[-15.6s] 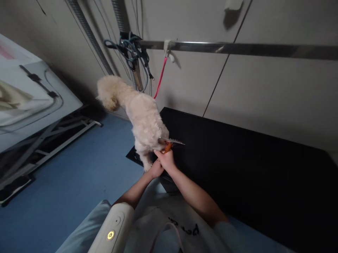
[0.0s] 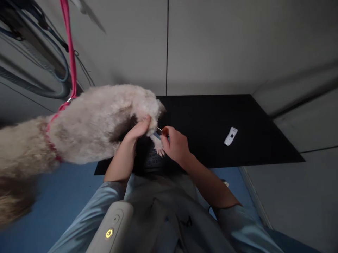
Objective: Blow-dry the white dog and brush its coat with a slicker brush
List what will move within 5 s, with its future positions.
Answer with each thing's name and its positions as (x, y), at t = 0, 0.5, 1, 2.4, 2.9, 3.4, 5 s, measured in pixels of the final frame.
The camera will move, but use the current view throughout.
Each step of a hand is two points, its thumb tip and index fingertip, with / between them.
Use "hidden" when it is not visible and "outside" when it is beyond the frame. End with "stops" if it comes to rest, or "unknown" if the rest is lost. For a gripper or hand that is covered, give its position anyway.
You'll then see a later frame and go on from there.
orange-handled slicker brush: (163, 132) (156, 130) (160, 135) (162, 128) (139, 126) (129, 136) (132, 145)
small white dog: hidden hidden (76, 131) hidden (71, 135) (74, 139) (72, 120)
right hand: (158, 139)/(158, 135) (154, 139)/(154, 136) (160, 136)/(161, 132) (165, 131)/(165, 128) (140, 120)/(141, 118) (133, 121)/(137, 119) (138, 143)/(142, 143)

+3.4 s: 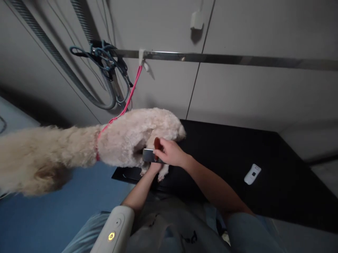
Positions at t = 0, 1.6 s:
orange-handled slicker brush: (155, 150) (152, 158)
small white dog: (114, 143) (118, 128)
left hand: (161, 148)/(161, 147) (111, 141)/(123, 142)
right hand: (161, 139)/(164, 137) (158, 158)/(160, 158)

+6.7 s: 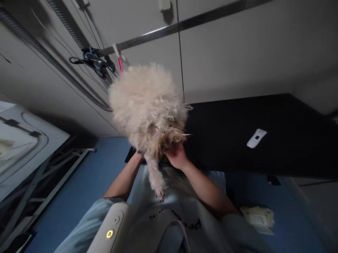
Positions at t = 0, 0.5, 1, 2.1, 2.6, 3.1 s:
orange-handled slicker brush: hidden (174, 143) (186, 156) (174, 170) (165, 142) (180, 139)
small white dog: hidden (135, 106) (131, 104) hidden (119, 109) (135, 103)
right hand: (161, 144)/(162, 140) (170, 143)/(174, 142) (186, 153)/(189, 154) (173, 158)/(172, 150) (165, 149)/(169, 144) (185, 134)/(188, 130)

